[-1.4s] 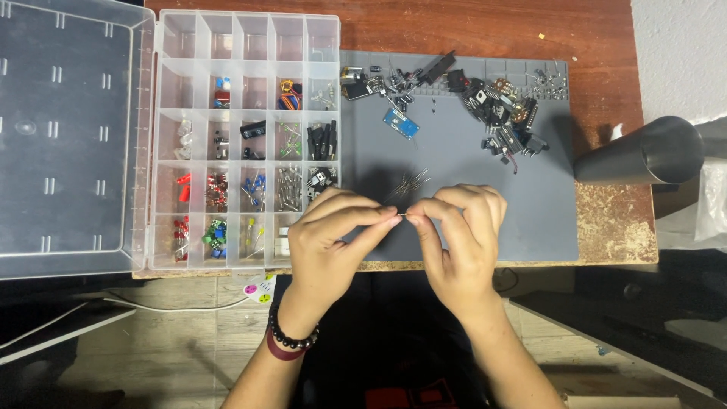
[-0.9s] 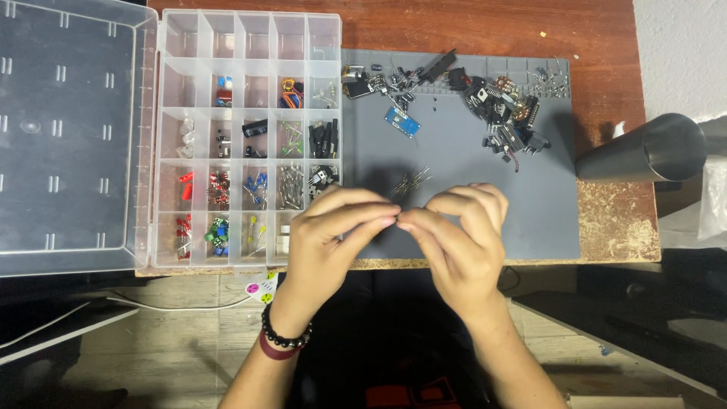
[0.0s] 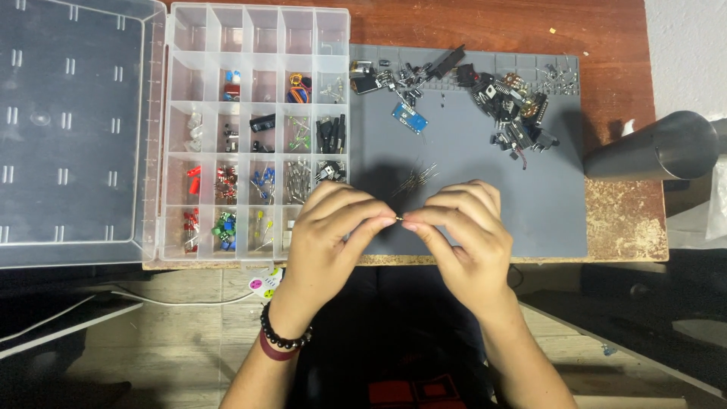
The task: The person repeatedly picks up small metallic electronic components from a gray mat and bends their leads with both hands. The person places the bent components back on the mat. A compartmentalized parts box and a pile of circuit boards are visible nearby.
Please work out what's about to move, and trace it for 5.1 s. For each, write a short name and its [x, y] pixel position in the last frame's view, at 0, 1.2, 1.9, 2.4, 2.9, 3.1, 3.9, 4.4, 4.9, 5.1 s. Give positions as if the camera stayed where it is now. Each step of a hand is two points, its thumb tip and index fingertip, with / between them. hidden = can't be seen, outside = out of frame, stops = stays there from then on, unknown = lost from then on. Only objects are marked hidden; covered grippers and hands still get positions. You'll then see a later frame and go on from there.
small resistor with wire leads: hidden hidden hidden [420, 176] [426, 173] [417, 181] [408, 223] [406, 222] [410, 231] [409, 228]
left hand: [391, 216]/[394, 215] [288, 206]/[285, 203] [346, 208]/[346, 203] [368, 207]/[371, 203] [373, 208]/[377, 200] [391, 198]/[396, 175] [400, 221]/[409, 216] stops
right hand: [408, 217]/[406, 218] [354, 241]/[359, 242] [420, 185]/[418, 181] [431, 176]/[424, 175] [438, 174]/[429, 167] [431, 185]/[426, 177] [413, 219]/[410, 223] [408, 226]/[410, 220] [414, 222]/[412, 228] [413, 225]/[413, 225]

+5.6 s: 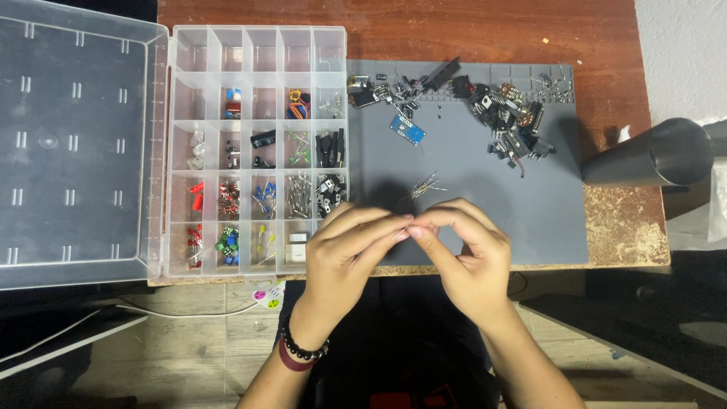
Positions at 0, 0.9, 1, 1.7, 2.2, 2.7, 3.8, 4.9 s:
small resistor with wire leads: [409, 227] [400, 234] [398, 236] [395, 231] [384, 230] [394, 229] [370, 227] hidden
left hand: [405, 232]/[411, 218] [368, 214]/[378, 203] [392, 238]/[392, 223] [387, 229]/[393, 226] [371, 218]/[378, 212] [393, 229]/[392, 219] [368, 219]/[361, 209] [331, 243]/[325, 232]
right hand: [410, 225]/[412, 225] [399, 235]/[406, 232] [396, 236]/[404, 229] [399, 236]/[393, 239] [389, 239]/[396, 230] [390, 230]/[395, 230] [381, 230]/[382, 234] [434, 192]/[434, 184]

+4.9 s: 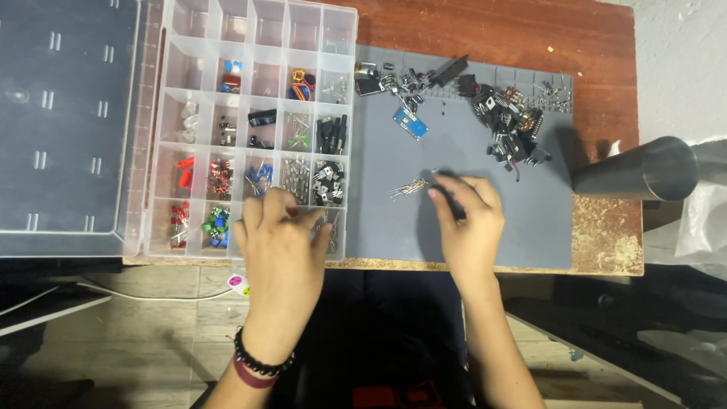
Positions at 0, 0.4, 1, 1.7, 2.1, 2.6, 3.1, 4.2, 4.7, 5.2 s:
small resistor with wire leads: hidden [427, 182] [407, 215] [397, 225] [399, 217] [396, 231] [395, 223] stops
left hand: [326, 233]/[320, 221] [323, 236]/[315, 233] [402, 216]/[406, 210] [391, 220]/[393, 218] [373, 213]/[377, 202] [392, 225]/[394, 228] [393, 230]/[393, 220] [384, 223]/[384, 218] [393, 228]/[392, 220] [388, 224]/[388, 220]
right hand: [435, 188]/[436, 180] [436, 189]/[435, 189] [418, 215]/[407, 215] [415, 228]/[406, 226] [421, 231]/[415, 224] [413, 238]/[406, 237] [409, 232]/[408, 232] [400, 226]/[390, 229] [399, 229]/[397, 228] [401, 224]/[394, 224]

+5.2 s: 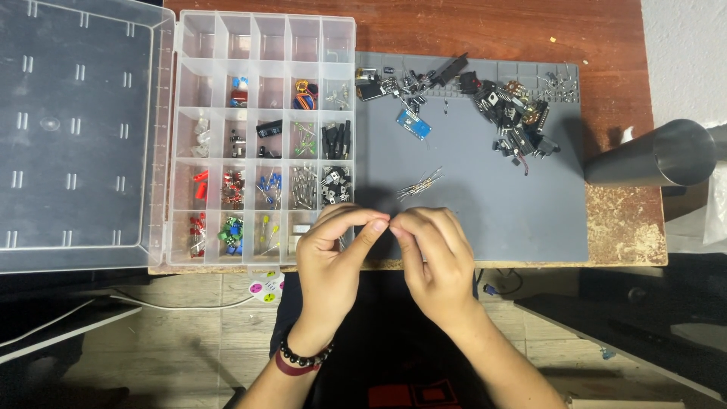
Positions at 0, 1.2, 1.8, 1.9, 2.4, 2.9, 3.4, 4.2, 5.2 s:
small resistor with wire leads: hidden hidden hidden hidden [434, 189] [419, 203] [415, 214] [422, 223] [420, 224]
left hand: [384, 221]/[385, 218] [305, 200]/[302, 195] [344, 203]/[341, 196] [350, 202]/[349, 195] [387, 208]/[386, 202] [416, 214]/[419, 194] [411, 209]/[412, 205] [409, 218]/[418, 216] [411, 216]/[415, 216]
right hand: [398, 221]/[390, 221] [347, 233]/[351, 230] [430, 196]/[427, 195] [439, 195]/[437, 192] [445, 188]/[442, 188] [420, 209]/[414, 207] [412, 224]/[417, 213] [433, 220]/[426, 219] [431, 228]/[427, 231]

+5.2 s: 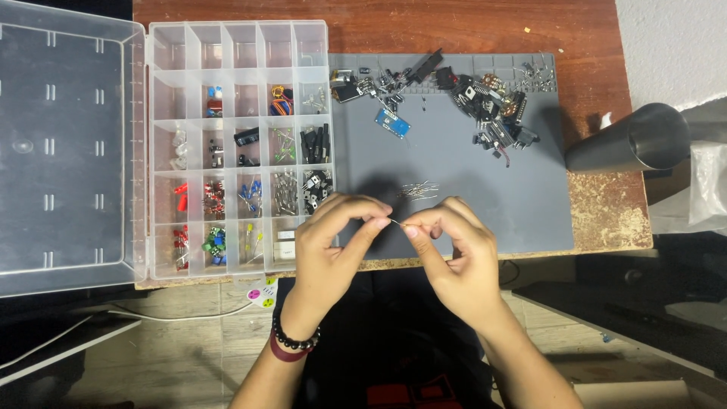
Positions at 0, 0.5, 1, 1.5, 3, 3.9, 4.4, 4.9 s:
small resistor with wire leads: [398, 223] [403, 229] [397, 225] [401, 229] [396, 222] [387, 227] [391, 224] [381, 218]
left hand: [387, 216]/[390, 215] [400, 228]/[401, 226] [387, 216]/[388, 216] [405, 238]/[403, 220] [392, 224]/[391, 217] [378, 215]/[380, 209] [391, 224]/[388, 208] [382, 215]/[386, 214]
right hand: [409, 226]/[405, 229] [405, 229]/[401, 235] [404, 231]/[400, 235] [398, 233]/[398, 229] [399, 223]/[399, 223] [397, 228]/[392, 231] [398, 223]/[395, 225] [397, 219]/[390, 224]

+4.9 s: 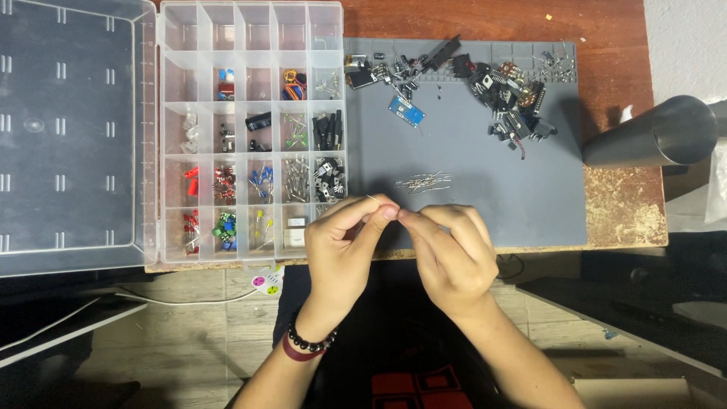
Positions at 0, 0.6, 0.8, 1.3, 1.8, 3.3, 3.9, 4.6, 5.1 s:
small resistor with wire leads: [393, 209] [385, 211] [367, 218] [332, 229] hidden hidden hidden hidden hidden
small resistor with wire leads: hidden hidden hidden hidden hidden [402, 201] [403, 216] [403, 221] [396, 215]
left hand: [394, 206]/[398, 205] [374, 202]/[376, 195] [352, 196]/[353, 191] [291, 190]/[290, 183] [321, 197]/[322, 191] [403, 212]/[404, 189] [396, 222]/[405, 214] [398, 222]/[400, 216] [389, 212]/[393, 205]
right hand: [410, 211]/[403, 215] [404, 214]/[398, 219] [387, 226]/[381, 230] [341, 228]/[343, 234] [424, 180]/[425, 167] [407, 202]/[399, 197] [405, 216]/[403, 211] [407, 220]/[402, 219] [404, 220]/[400, 219]

